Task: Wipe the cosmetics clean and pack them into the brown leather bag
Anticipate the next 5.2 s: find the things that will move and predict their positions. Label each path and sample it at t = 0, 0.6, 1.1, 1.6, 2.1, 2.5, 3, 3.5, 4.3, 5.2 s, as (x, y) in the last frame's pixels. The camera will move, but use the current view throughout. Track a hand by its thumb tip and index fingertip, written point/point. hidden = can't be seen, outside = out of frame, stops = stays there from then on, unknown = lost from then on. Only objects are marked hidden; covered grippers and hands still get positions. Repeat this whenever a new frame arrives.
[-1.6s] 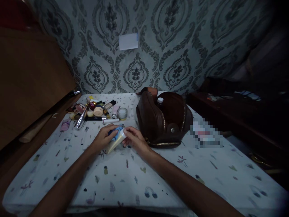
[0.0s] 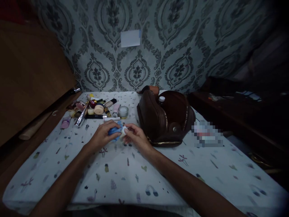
cream tube with white cap: (123, 133) (119, 135) (121, 133) (124, 133) (124, 132) (122, 131) (124, 120) (114, 124) (119, 124) (132, 127)
blue wiping cloth: (116, 130) (112, 129) (116, 125) (120, 127) (121, 125) (116, 122) (117, 123) (117, 118) (114, 132) (116, 141)
left hand: (121, 132)/(121, 130) (116, 130)/(116, 130) (118, 129)/(118, 128) (121, 133)/(124, 128) (124, 134)/(125, 127) (119, 129)/(121, 124) (119, 128)/(119, 127) (116, 123)/(113, 120) (109, 118)/(109, 116) (119, 129)/(115, 125)
right hand: (124, 129)/(123, 126) (124, 127)/(125, 127) (124, 129)/(127, 131) (125, 128)/(125, 128) (124, 128)/(127, 133) (126, 126)/(127, 132) (128, 126)/(127, 127) (125, 129)/(122, 124) (127, 133)/(124, 124) (137, 132)/(136, 123)

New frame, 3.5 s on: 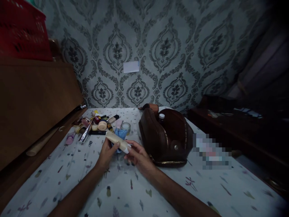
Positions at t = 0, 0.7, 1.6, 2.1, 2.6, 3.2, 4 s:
cream tube with white cap: (117, 142) (119, 141) (128, 145) (136, 143) (140, 143) (166, 122) (166, 122)
blue wiping cloth: (120, 135) (116, 149) (119, 160) (121, 162) (123, 160) (153, 145) (156, 149)
left hand: (119, 141)/(116, 137) (112, 136)/(112, 133) (121, 146)/(118, 142) (125, 150)/(121, 146) (130, 147)/(124, 149) (148, 137)/(158, 129) (150, 138)/(160, 131)
right hand: (127, 147)/(125, 142) (129, 151)/(127, 142) (139, 150)/(137, 141) (151, 149)/(148, 135) (156, 148)/(153, 135) (188, 125)/(187, 115) (173, 119)/(169, 115)

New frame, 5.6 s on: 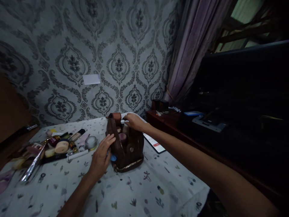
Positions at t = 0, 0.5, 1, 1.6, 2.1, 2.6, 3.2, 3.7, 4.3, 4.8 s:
blue wiping cloth: (113, 159) (112, 159) (89, 163) (86, 164) (83, 163) (52, 164) (35, 166) (38, 158) (42, 164) (59, 164)
left hand: (109, 148)/(117, 139) (107, 149)/(115, 138) (83, 160)/(90, 155) (80, 161)/(86, 152) (75, 159)/(83, 152) (40, 163)/(43, 153) (22, 159)/(25, 151) (34, 147)/(36, 141) (42, 150)/(47, 144) (55, 156)/(61, 153)
right hand: (125, 122)/(124, 120) (98, 186)/(105, 186) (87, 177)/(94, 180) (87, 173)/(95, 177) (86, 173)/(94, 178) (86, 173)/(94, 178) (87, 173)/(95, 178) (88, 175)/(95, 179) stops

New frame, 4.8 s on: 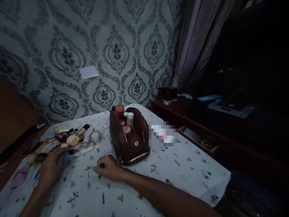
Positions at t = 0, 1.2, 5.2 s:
blue wiping cloth: (67, 159) (65, 158) (18, 172)
left hand: (63, 152)/(68, 149) (58, 154)/(62, 151) (26, 157)/(30, 152)

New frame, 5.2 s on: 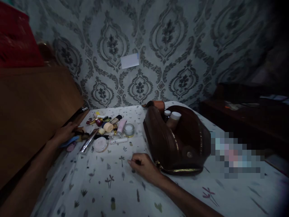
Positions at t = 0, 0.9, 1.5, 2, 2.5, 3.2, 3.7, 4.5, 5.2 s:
blue wiping cloth: (71, 142) (82, 146) (90, 149) (89, 160) (93, 151) (97, 141) (110, 129) (108, 131) (107, 131)
square gold compact with black center: hidden hidden (93, 136) (100, 148) (106, 159) stops
long shiny silver tube: (89, 140) (89, 140) hidden hidden (94, 131) (90, 134) (88, 136) stops

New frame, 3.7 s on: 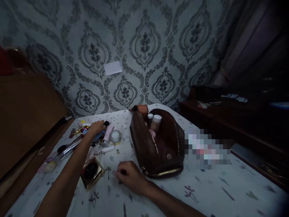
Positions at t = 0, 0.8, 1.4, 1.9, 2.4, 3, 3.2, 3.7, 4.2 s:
blue wiping cloth: (98, 137) (94, 139) (94, 140) hidden hidden (81, 179) (73, 174) (95, 171) (118, 161)
foundation bottle with black cap: (106, 124) (106, 126) (105, 127) (106, 127) (104, 135) (116, 157) (114, 161) (114, 163) (122, 157)
left hand: (106, 126)/(104, 124) (104, 130)/(105, 124) (103, 131)/(102, 129) (105, 133)/(102, 129) (104, 142)/(102, 136) (105, 176)/(110, 167) (92, 178)/(96, 173) (98, 160)/(100, 159) (116, 168)/(118, 159)
right hand: (116, 173)/(123, 179) (116, 173)/(123, 179) (116, 175)/(123, 181) (115, 175)/(123, 181) (115, 174)/(123, 180) (119, 165)/(117, 161) (121, 164)/(119, 157) (121, 166)/(118, 155) (121, 169)/(117, 152)

